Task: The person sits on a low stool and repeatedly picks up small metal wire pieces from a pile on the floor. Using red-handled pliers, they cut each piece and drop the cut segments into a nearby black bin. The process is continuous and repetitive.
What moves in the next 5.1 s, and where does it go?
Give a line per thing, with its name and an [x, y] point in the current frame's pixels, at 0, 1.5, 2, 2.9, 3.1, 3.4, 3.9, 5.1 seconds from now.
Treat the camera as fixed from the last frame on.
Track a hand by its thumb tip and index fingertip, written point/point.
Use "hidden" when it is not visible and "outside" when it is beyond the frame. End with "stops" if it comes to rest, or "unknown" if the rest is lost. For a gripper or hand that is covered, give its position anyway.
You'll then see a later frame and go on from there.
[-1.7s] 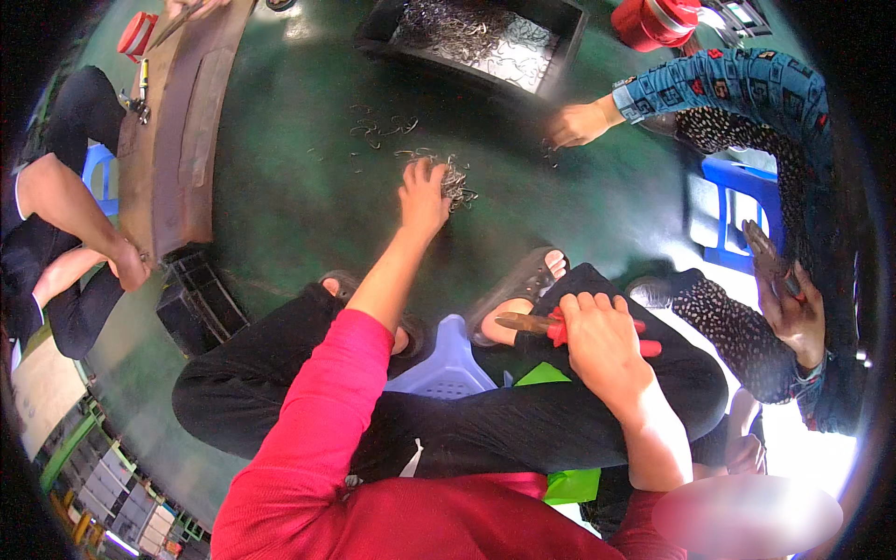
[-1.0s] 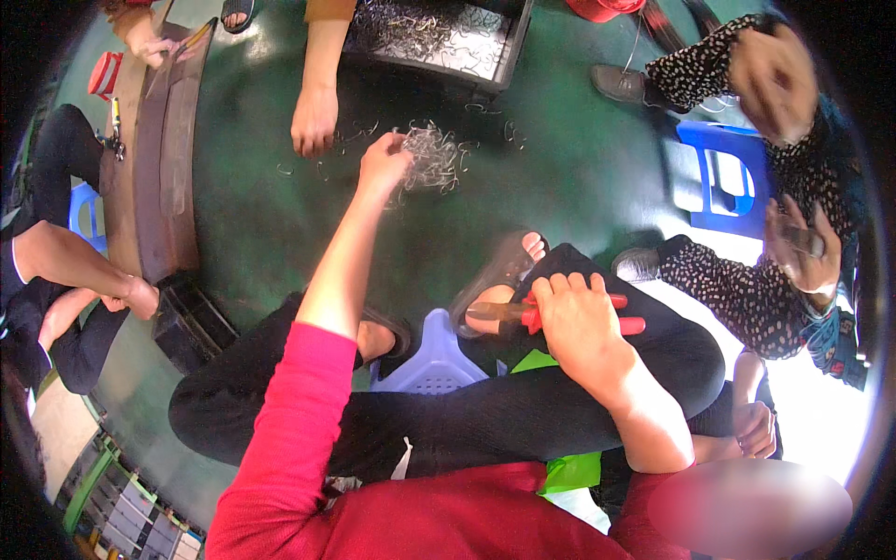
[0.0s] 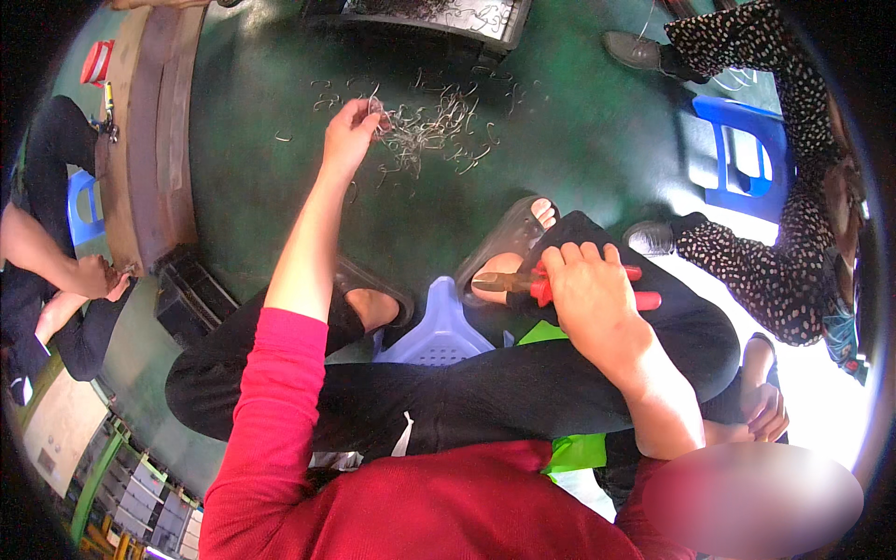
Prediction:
red-handled pliers: [536, 284] [538, 287] [562, 270] [550, 223] [500, 244] [482, 254] [494, 244] [516, 239]
small metal wire piece: hidden hidden hidden [404, 135] [382, 213] [381, 232] [400, 214] [423, 237]
left hand: [378, 116]/[383, 110] [467, 167]/[461, 159] [458, 156]/[456, 151] [393, 161]/[402, 142] [361, 230]/[382, 213] [361, 248]/[385, 229] [380, 229]/[404, 209] [420, 263]/[425, 246]
right hand: [568, 287]/[560, 266] [566, 290]/[562, 268] [594, 279]/[594, 259] [536, 255]/[554, 228] [492, 284]/[490, 249] [474, 291]/[478, 258] [481, 285]/[493, 252] [499, 240]/[505, 229]

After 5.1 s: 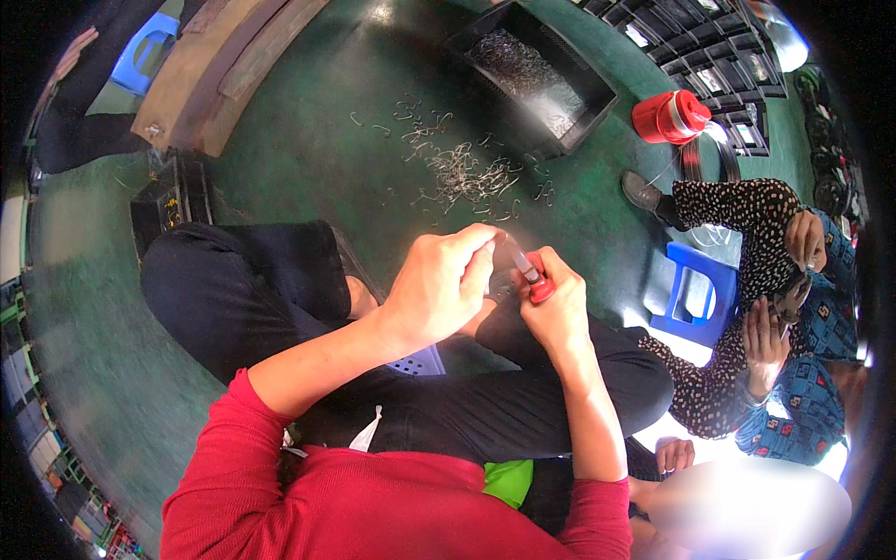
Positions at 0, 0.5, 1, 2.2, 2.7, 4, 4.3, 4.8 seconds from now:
red-handled pliers: [533, 277] [527, 268] [504, 286] [527, 270] [528, 268] [521, 296] [522, 294] [548, 265]
small metal wire piece: [500, 234] [495, 229] [496, 217] [508, 213] [513, 215] hidden hidden hidden
left hand: [490, 250]/[494, 242] [485, 244]/[492, 236] [466, 194]/[484, 186] [487, 224]/[504, 211] [498, 227]/[515, 219] [396, 193]/[396, 190] [422, 218]/[425, 210] [499, 175]/[508, 171]
right hand: [520, 274]/[529, 267] [527, 270]/[534, 255] [487, 306]/[468, 303] [504, 276]/[518, 268] [508, 265]/[526, 258] [535, 310]/[543, 286] [535, 307]/[541, 289] [530, 272]/[539, 269]

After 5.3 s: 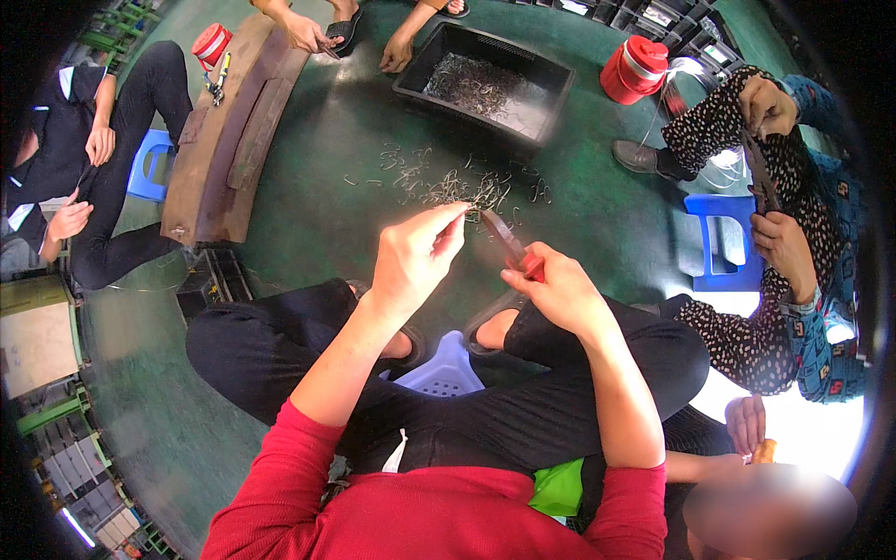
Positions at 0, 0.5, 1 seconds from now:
left hand: [458, 222]/[465, 203] [458, 231]/[471, 220] [456, 232]/[477, 221]
right hand: [506, 275]/[521, 268] [498, 285]/[515, 279] [494, 288]/[508, 282]

